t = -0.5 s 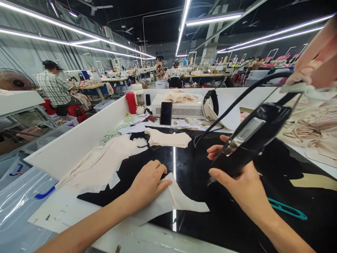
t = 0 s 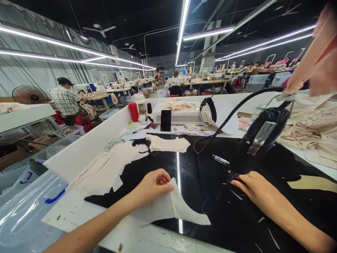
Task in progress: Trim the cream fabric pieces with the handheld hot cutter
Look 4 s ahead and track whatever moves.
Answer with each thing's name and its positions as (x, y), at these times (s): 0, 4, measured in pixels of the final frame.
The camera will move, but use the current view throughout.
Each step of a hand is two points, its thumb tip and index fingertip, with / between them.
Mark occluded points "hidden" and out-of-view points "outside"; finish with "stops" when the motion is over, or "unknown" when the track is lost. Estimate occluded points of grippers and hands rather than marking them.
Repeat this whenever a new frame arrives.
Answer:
curved cream fabric piece: (173, 205) (172, 242)
left hand: (173, 188)/(169, 185) (191, 210)/(180, 213)
right hand: (231, 180)/(232, 183) (188, 216)/(176, 229)

